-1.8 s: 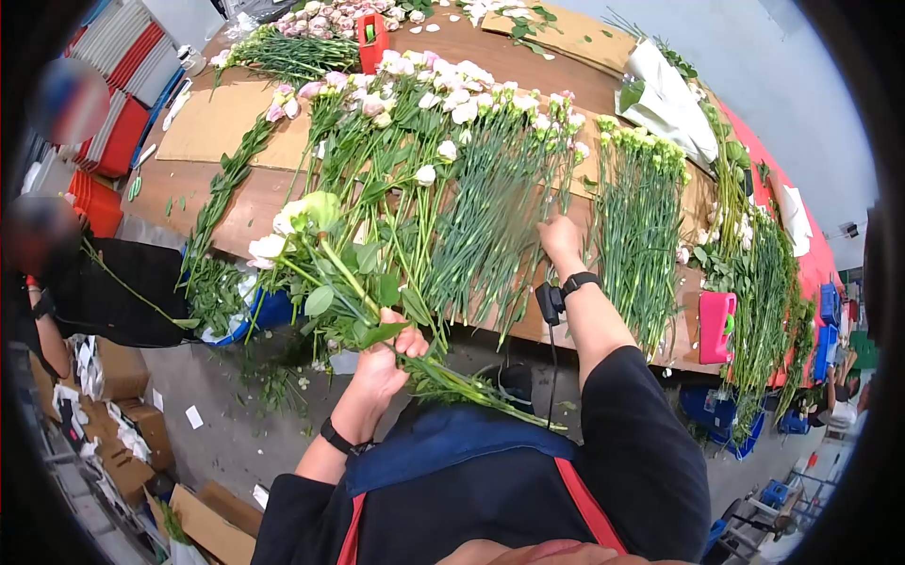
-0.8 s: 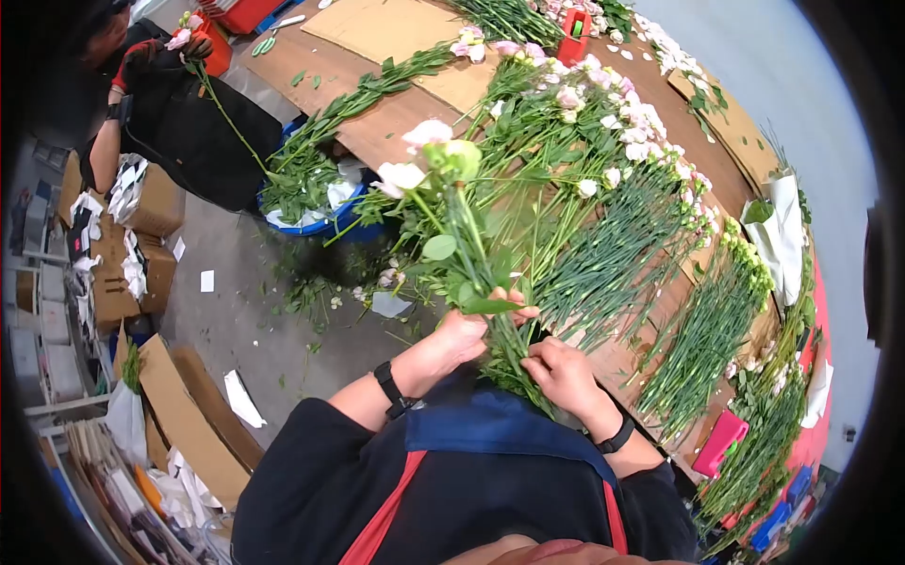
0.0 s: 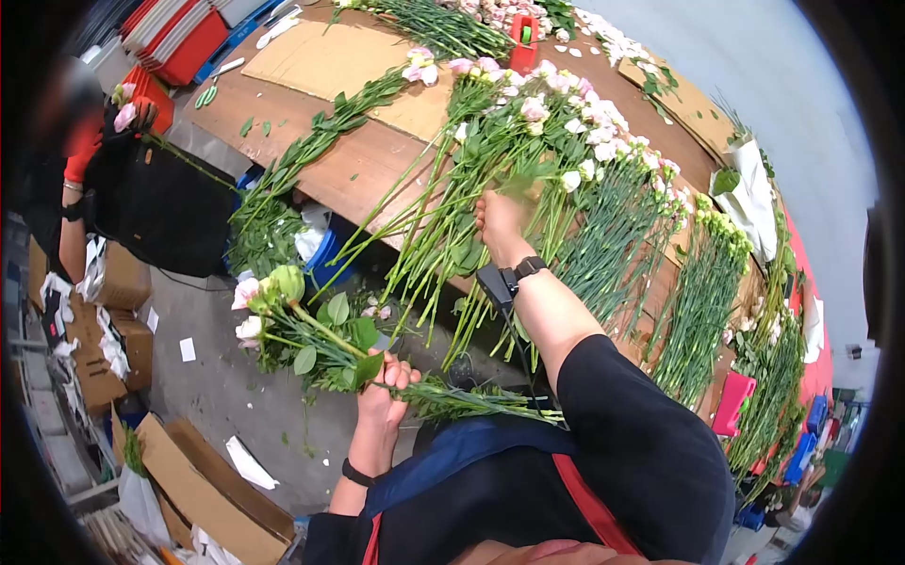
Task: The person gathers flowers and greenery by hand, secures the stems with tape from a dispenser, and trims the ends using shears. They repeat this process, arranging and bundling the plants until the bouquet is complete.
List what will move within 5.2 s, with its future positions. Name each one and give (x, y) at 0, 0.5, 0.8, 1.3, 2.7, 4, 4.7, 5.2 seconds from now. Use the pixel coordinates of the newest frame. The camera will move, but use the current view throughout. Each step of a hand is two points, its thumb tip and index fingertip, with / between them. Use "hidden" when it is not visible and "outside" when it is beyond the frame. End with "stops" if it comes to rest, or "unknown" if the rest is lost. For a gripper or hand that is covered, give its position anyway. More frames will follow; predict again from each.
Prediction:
bouquet of pink roses and feathery greenery: (346, 350) (342, 339) (329, 347) (388, 317) (720, 479) (711, 454) (737, 464) (724, 452)
pink rose stem: hidden hidden (472, 141) (705, 114) hidden hidden hidden hidden
left hand: (370, 350)/(387, 362) (364, 343)/(380, 356) (354, 352)/(370, 360) (437, 339)/(439, 351) (699, 528)/(712, 526) (722, 453)/(719, 447) (745, 475)/(740, 471) (738, 460)/(734, 452)
right hand: (486, 192)/(480, 198) (445, 169)/(447, 182) (451, 167)/(448, 173) (658, 189)/(650, 178) (690, 516)/(696, 506) (761, 449)/(759, 447) (742, 457)/(745, 448) (724, 450)/(724, 443)

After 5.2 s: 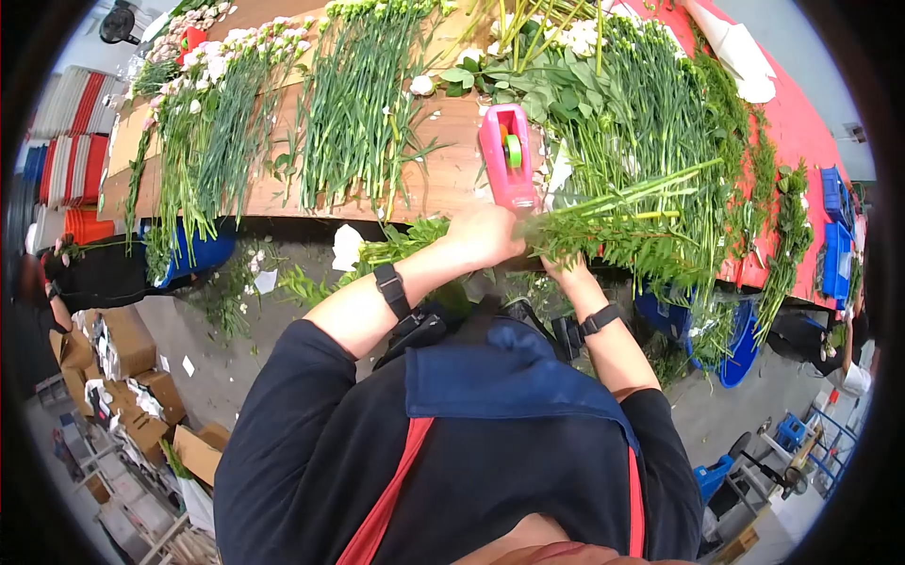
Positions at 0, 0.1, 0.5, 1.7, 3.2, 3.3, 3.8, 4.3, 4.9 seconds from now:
bouquet of pink roses and feathery greenery: (502, 240) (500, 234) (487, 239) (668, 267) (776, 234) (779, 239) (767, 278) (760, 306) (713, 386)
small leafy bouquet with lotus pod: hidden hidden hidden hidden (824, 257) (821, 256) (776, 255) (768, 271) (714, 384)
red-handled pruning shears: hidden hidden hidden (751, 251) (751, 251) (751, 251) (751, 251) (737, 273) (724, 409)
left hand: (518, 246)/(506, 234) (513, 235)/(498, 222) (539, 243)/(525, 233) (672, 310)/(684, 288) (784, 280)/(778, 278) (787, 284)/(782, 280) (777, 306)/(773, 294) (766, 314)/(757, 295) (717, 384)/(717, 372)
right hand: (534, 241)/(529, 229) (523, 245)/(517, 241) (573, 245)/(549, 246) (691, 365)/(711, 353) (804, 289)/(809, 288) (798, 303)/(805, 302) (772, 302)/(774, 288) (762, 301)/(760, 294) (744, 424)/(734, 412)

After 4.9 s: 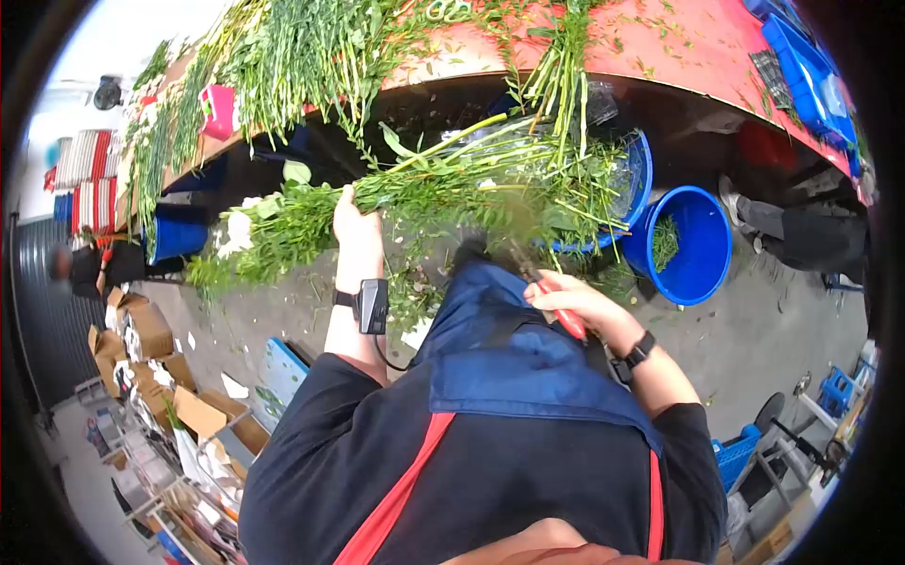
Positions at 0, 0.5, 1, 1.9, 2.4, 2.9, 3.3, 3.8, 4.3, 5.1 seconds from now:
bouquet of pink roses and feathery greenery: (361, 205) (384, 244) (372, 239) (380, 237) (379, 248) (376, 253) (357, 244) (329, 167) outside (704, 20)
small leafy bouquet with lotus pod: (346, 198) (358, 240) (352, 230) (362, 224) (362, 233) (355, 238) (330, 230) (304, 127) outside (757, 35)
large bouquet of pink roses and green pompoms: (566, 56) (566, 56) (566, 56) (566, 56) (566, 56) (566, 56) (566, 56) (566, 56) (566, 56) outside
red-handled pruning shears: (549, 294) (521, 269) (535, 277) (523, 268) (526, 261) (515, 252) (510, 235) (592, 198) (728, 104) (757, 118)
left hand: (371, 202)/(359, 183) (383, 224)/(382, 223) (385, 235)/(370, 218) (384, 226)/(382, 216) (377, 235)/(382, 225) (370, 228)/(381, 226) (346, 216)/(354, 219) (348, 113)/(351, 110) (718, 26)/(712, 24) outside
right hand: (536, 303)/(526, 283) (496, 253)/(492, 247) (497, 266)/(499, 252) (489, 250)/(492, 221) (498, 246)/(498, 218) (483, 240)/(480, 214) (469, 229)/(471, 197) (552, 185)/(565, 156) (724, 76)/(737, 66) (758, 80)/(771, 84)

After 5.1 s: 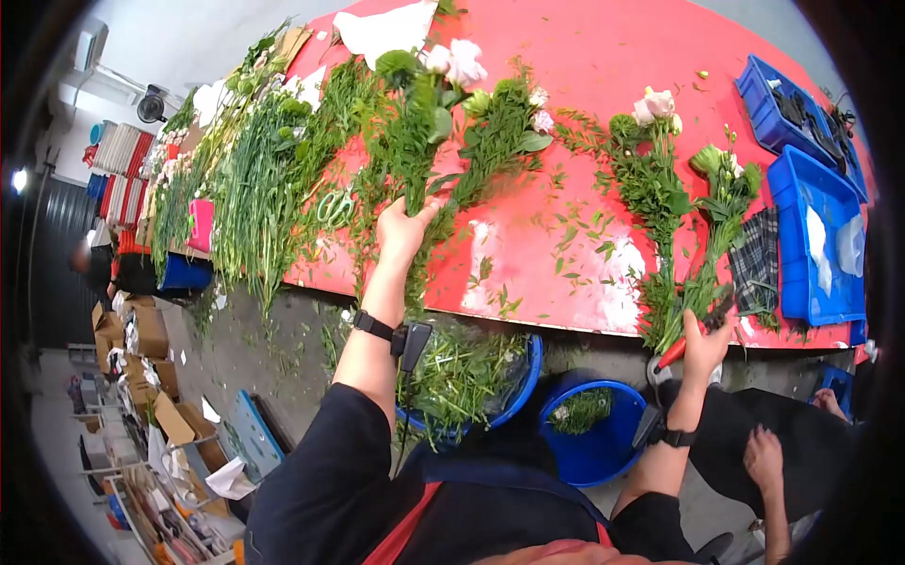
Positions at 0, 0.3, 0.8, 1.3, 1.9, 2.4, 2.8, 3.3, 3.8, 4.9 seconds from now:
large bouquet of pink roses and green pompoms: (417, 162) (474, 158) (422, 188) (362, 344) (195, 356) (274, 378) (272, 403) (282, 400) (307, 399) (304, 418)
red-handled pruning shears: (700, 329) (697, 391) (555, 440) (487, 464) (377, 508) (370, 450) (379, 449) (393, 448) (384, 435) (387, 433)
left hand: (437, 206)/(428, 203) (468, 198)/(454, 187) (426, 253)/(425, 241) (280, 390)/(269, 379) (202, 391)/(201, 379) (266, 370)/(276, 370) (267, 389)/(276, 385) (276, 390)/(286, 384) (309, 393)/(311, 384) (313, 421)/(309, 409)
right hand: (691, 312)/(721, 306) (688, 376)/(724, 360) (533, 458)/(550, 431) (465, 466)/(451, 465) (337, 531)/(335, 486) (326, 454)/(343, 426) (341, 448)/(347, 435) (362, 451)/(365, 436) (345, 442)/(359, 407) (358, 439)/(359, 400)

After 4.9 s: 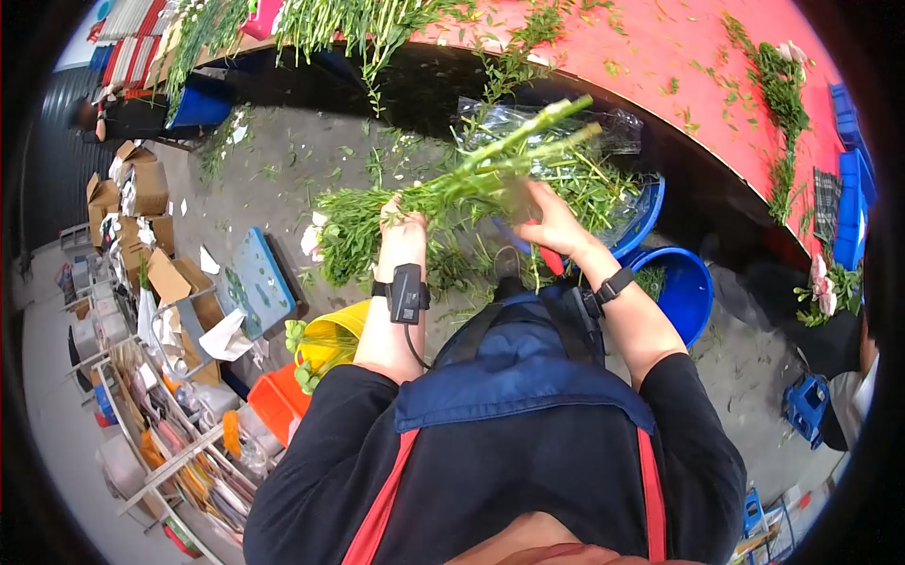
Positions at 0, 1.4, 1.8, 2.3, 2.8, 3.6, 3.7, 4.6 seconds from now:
large bouquet of pink roses and green pompoms: (403, 212) (379, 209) (495, 60) (830, 113) (824, 147) (813, 131) stops
red-handled pruning shears: (537, 233) (645, 95) (670, 83) stops
left hand: (412, 219)/(409, 203) (400, 188)/(411, 180) (603, 97)/(593, 95) (743, 165)/(722, 124) (559, 224)/(530, 188) (348, 290)/(342, 281) (316, 278)/(312, 272) (206, 98)/(232, 84)
right hand: (518, 229)/(523, 178) (633, 115)/(660, 83) (620, 196)/(636, 138) (810, 189)/(821, 189) (816, 197)/(831, 208) (472, 91)/(473, 94) (438, 84)/(439, 86) (475, 144)/(483, 146)

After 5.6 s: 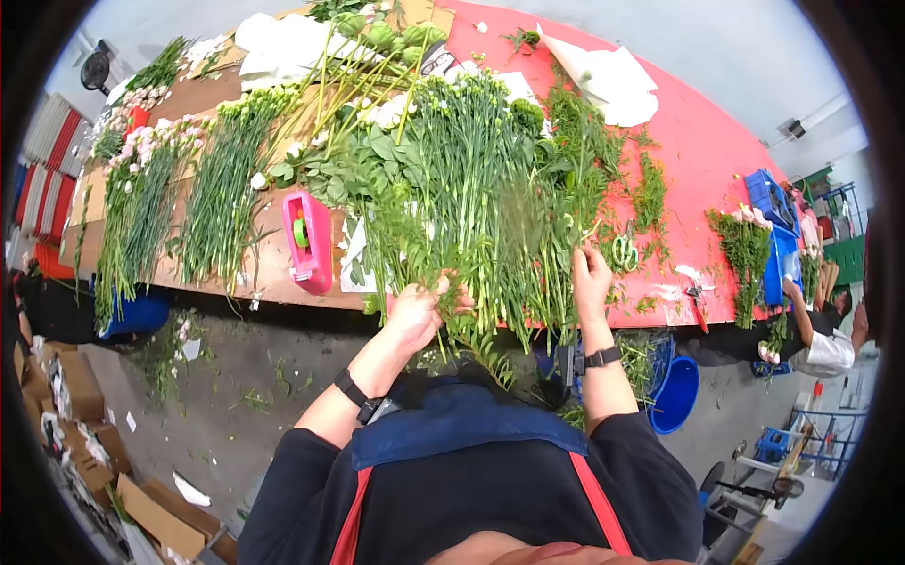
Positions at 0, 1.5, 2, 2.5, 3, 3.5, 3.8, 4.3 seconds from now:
bunch of leafy sprigs and bud stems: (431, 275) (424, 250) (434, 256) (454, 243) (432, 219) (402, 222) (393, 227) (470, 269)
left hand: (444, 277)/(452, 273) (450, 260)/(455, 252) (450, 251)/(461, 248) (468, 248)/(477, 236) (447, 210)/(452, 206) (397, 201)/(405, 196) (382, 207)/(391, 204) (484, 254)/(490, 251)
right hand: (577, 252)/(577, 249) (542, 255)/(541, 245) (519, 236)/(522, 230) (553, 258)/(554, 251) (538, 266)/(546, 259) (523, 254)/(518, 261) (511, 285)/(506, 282) (577, 333)/(586, 311)

